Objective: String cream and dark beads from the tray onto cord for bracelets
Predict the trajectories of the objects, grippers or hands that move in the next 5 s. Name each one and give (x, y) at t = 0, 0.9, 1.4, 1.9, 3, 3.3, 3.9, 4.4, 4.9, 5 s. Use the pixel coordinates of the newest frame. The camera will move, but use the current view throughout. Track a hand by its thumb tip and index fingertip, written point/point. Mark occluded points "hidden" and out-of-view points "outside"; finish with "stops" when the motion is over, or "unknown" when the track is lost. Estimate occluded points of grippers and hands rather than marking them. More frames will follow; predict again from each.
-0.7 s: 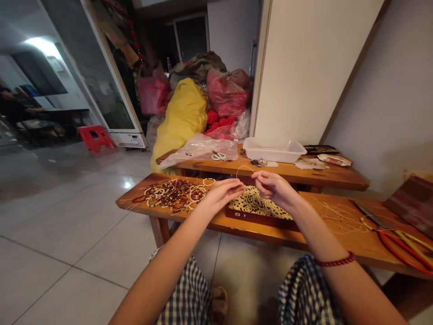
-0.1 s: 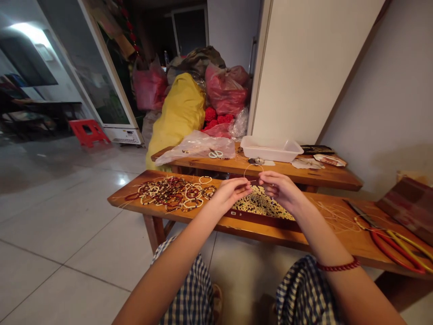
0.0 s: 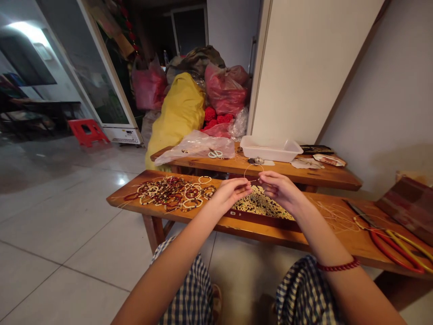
thin beige cord: (252, 165) (255, 165) (254, 169) hidden (269, 183) (326, 199) (323, 205) hidden hidden hidden
thin beige cord: hidden hidden hidden hidden hidden hidden hidden hidden (348, 186) (357, 183)
left hand: (248, 183)/(248, 181) (250, 184)/(250, 181) (254, 185)/(255, 182) (243, 190)/(240, 186) (247, 192)/(245, 188) (254, 193)/(253, 190) (312, 229)/(313, 233) (313, 249)/(313, 254) stops

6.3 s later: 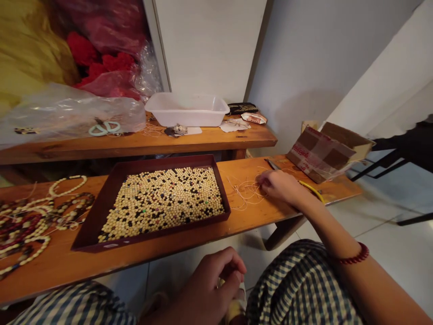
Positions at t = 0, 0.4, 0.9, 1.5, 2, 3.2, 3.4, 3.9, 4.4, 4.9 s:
thin beige cord: (253, 188) (261, 170) (271, 149) (257, 152) (284, 160) (214, 163) (185, 168) (128, 201) (84, 202) (107, 179)
left hand: (243, 276)/(245, 282) (243, 278)/(247, 284) (241, 276)/(247, 283) (235, 211)/(247, 196) (261, 195)/(255, 190) (186, 156)/(186, 166) (136, 152)/(126, 175) (52, 202)/(42, 234) unknown
right hand: (266, 186)/(262, 187) (272, 163)/(273, 165) (280, 137)/(279, 137) (270, 143)/(266, 145) (326, 142)/(320, 135) (238, 167)/(235, 160) (227, 172)/(224, 164) (209, 195)/(205, 191) (204, 184)/(202, 176) (198, 166)/(195, 166)

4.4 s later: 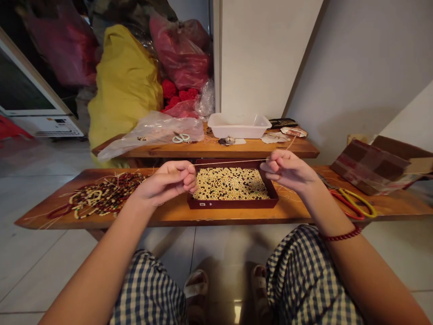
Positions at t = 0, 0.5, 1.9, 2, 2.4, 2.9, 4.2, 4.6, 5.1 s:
thin beige cord: (230, 162) (230, 157) (227, 165) (227, 165) (231, 169) (231, 176) (205, 183) (215, 179) (224, 183)
left hand: (192, 176)/(193, 173) (190, 168)/(188, 158) (186, 154)/(185, 155) (184, 154)/(182, 154) (210, 168)/(209, 171) (231, 176)/(232, 174) (177, 163)/(177, 163) (215, 177)/(216, 182) (224, 181)/(227, 182)
right hand: (277, 163)/(273, 161) (267, 157)/(265, 157) (258, 166)/(255, 166) (256, 168)/(254, 168) (252, 169)/(250, 170) (229, 182)/(231, 187) (230, 169)/(228, 171) (222, 177)/(218, 178) (224, 183)/(220, 165)

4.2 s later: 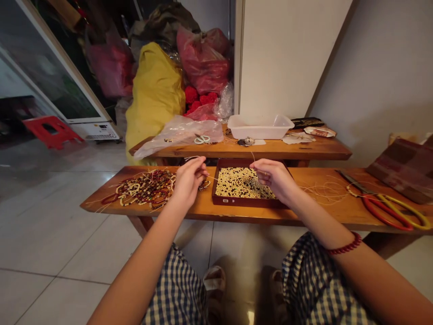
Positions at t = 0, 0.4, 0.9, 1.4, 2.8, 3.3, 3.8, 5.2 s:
thin beige cord: (230, 180) (239, 176) (247, 181) (247, 190) (252, 175) (248, 175) (248, 177) (238, 166)
left hand: (206, 160)/(205, 161) (239, 174)/(240, 179) (247, 179)/(250, 180) (252, 178)/(251, 187) (254, 179)/(252, 173) (248, 174)/(249, 176) (245, 179)/(248, 184) (218, 155)/(221, 156)
right hand: (254, 167)/(252, 169) (247, 175)/(242, 176) (248, 181)/(243, 164) (249, 176)/(251, 178) (254, 173)/(254, 172) (251, 174)/(248, 173) (250, 177)/(249, 181) (256, 170)/(258, 173)

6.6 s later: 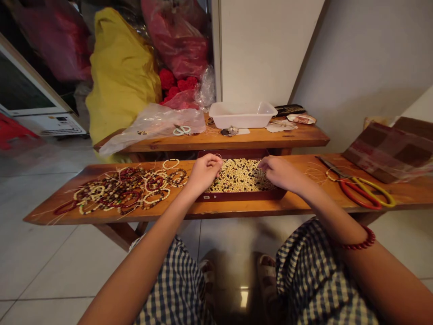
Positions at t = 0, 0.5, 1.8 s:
left hand: (224, 164)/(224, 165) (226, 179)/(227, 179) (148, 164)/(149, 162)
right hand: (269, 172)/(257, 171) (270, 162)/(258, 156) (273, 159)/(262, 156)

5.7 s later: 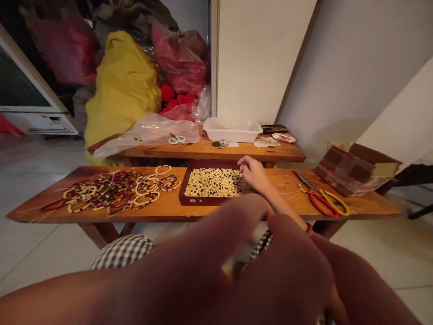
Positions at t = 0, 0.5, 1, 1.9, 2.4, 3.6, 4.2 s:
right hand: (243, 165)/(239, 165) (247, 166)/(239, 165) (244, 166)/(236, 164) (239, 155)/(236, 154) (248, 148)/(248, 147) (247, 150)/(246, 149) (246, 151)/(245, 149)

